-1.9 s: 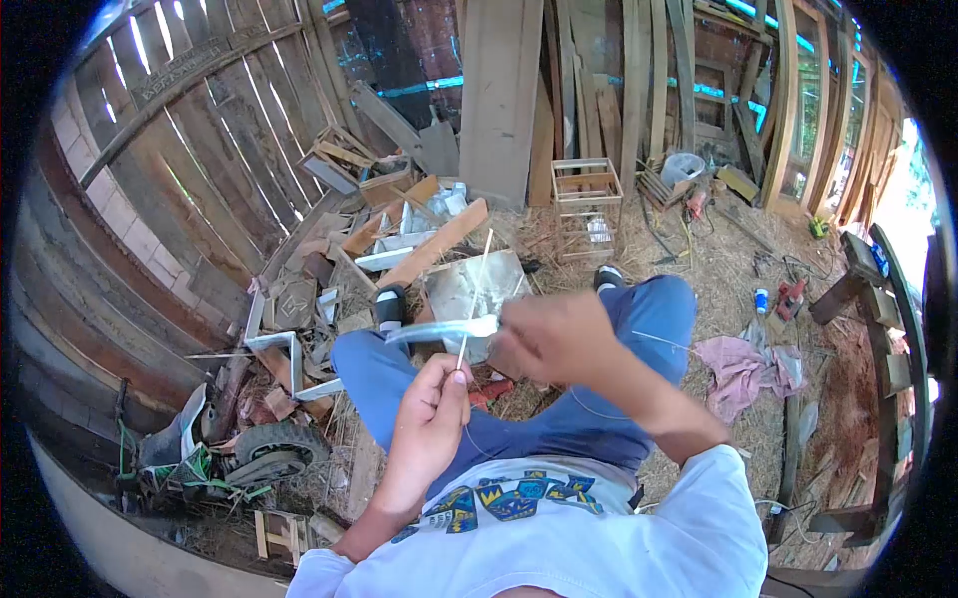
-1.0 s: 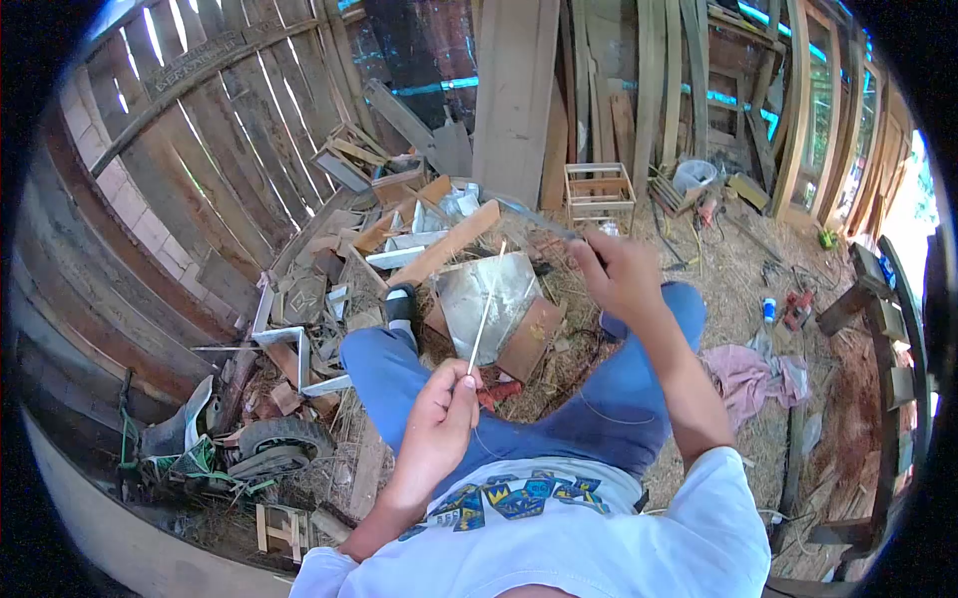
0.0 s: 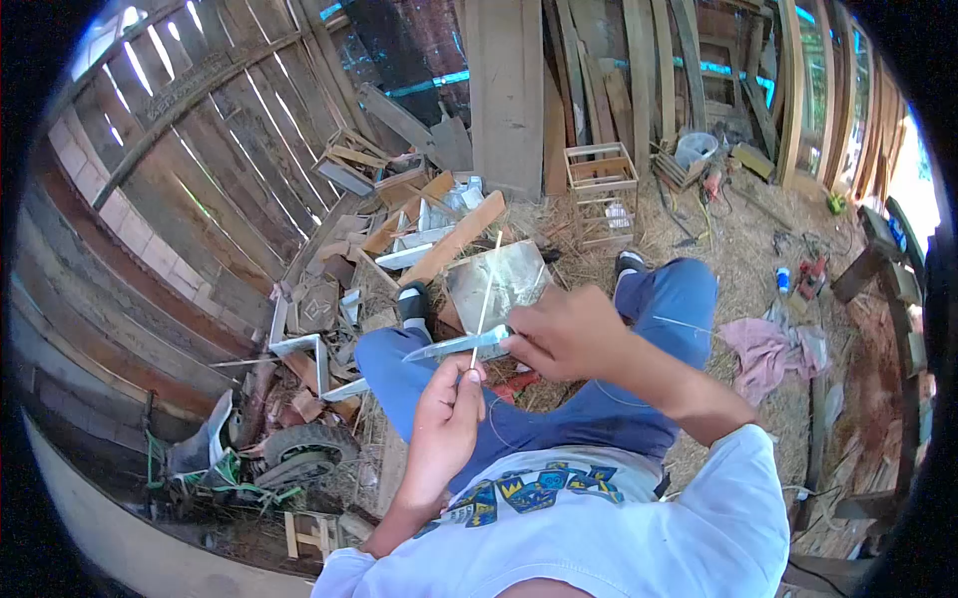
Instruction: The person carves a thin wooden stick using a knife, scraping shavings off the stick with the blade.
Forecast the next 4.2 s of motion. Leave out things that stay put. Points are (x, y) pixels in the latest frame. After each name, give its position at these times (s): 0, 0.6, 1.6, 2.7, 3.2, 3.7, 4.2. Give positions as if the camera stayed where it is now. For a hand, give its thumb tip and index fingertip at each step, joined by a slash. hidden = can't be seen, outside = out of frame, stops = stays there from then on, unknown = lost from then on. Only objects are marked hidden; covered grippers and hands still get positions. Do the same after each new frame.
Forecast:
thin wooden stick: (486, 299) (481, 306) (483, 293) (474, 295) (476, 304) (465, 304) (474, 306)
knife: (482, 339) (513, 262) (475, 328) (491, 280) (491, 283) (527, 215) (494, 281)
left hand: (477, 375)/(486, 379) (472, 376)/(482, 384) (467, 369)/(482, 379) (462, 368)/(471, 375) (464, 371)/(473, 378) (455, 368)/(464, 375) (463, 376)/(471, 383)
right hand: (510, 341)/(537, 333) (531, 281)/(553, 279) (505, 334)/(535, 327) (524, 283)/(547, 286) (521, 294)/(534, 292) (550, 230)/(567, 240) (516, 293)/(539, 297)

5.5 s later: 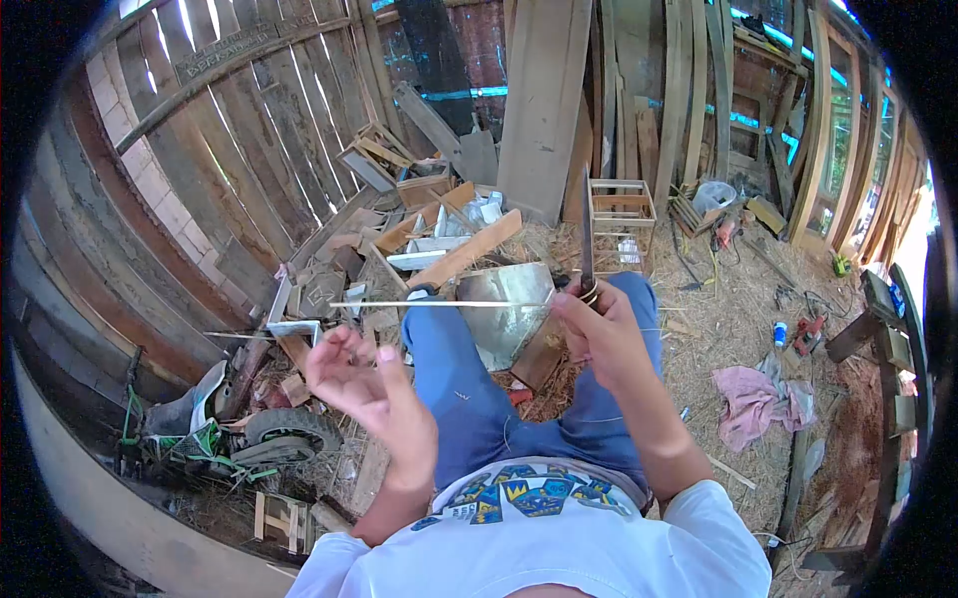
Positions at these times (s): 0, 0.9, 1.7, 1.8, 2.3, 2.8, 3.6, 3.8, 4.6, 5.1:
thin wooden stick: (442, 303) (523, 277) (537, 290) (542, 289) (541, 293) (532, 290) (533, 297) stops
knife: (588, 254) (520, 318) (543, 284) (514, 343) (521, 340) (516, 332) (521, 335) (521, 337) (553, 273) (542, 299)
left hand: (381, 345)/(326, 339) (499, 346)/(515, 362) (516, 353)/(527, 373) (516, 357)/(527, 376) (516, 355)/(526, 373) (507, 352)/(517, 370) (512, 357)/(522, 378) (515, 357)/(525, 378) (512, 364)/(520, 384) (515, 359)/(525, 376)
right hand: (558, 298)/(569, 302) (549, 339)/(559, 325) (569, 310)/(585, 303) (555, 344)/(569, 334) (552, 345)/(568, 338) (552, 330)/(568, 324) (550, 344)/(566, 336) (551, 339)/(568, 330) (578, 301)/(588, 295) (564, 318)/(579, 312)

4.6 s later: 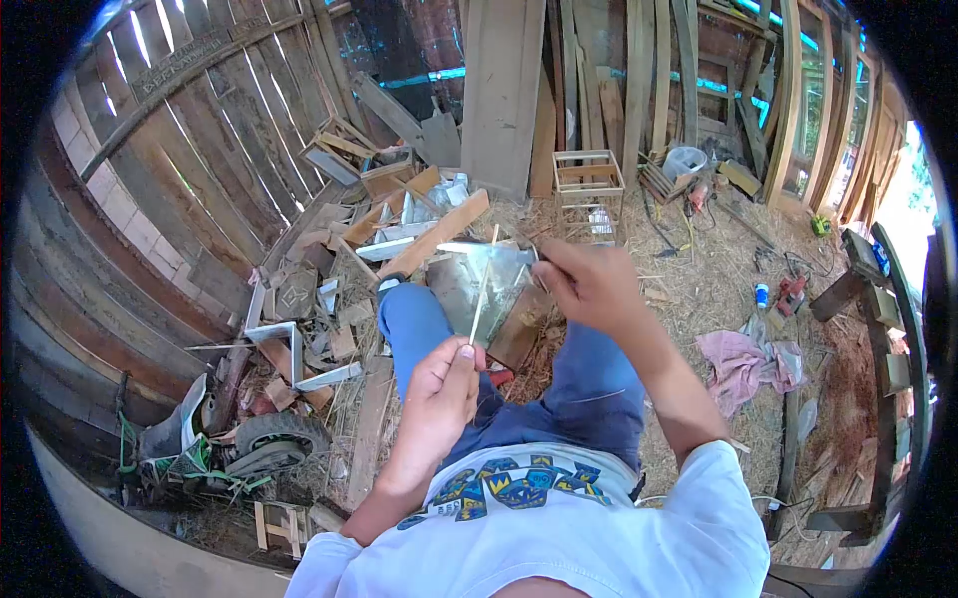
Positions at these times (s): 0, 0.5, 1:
knife: (509, 251) (499, 279) (502, 271)
right hand: (537, 277)/(548, 270) (524, 297)/(539, 289) (525, 290)/(545, 285)

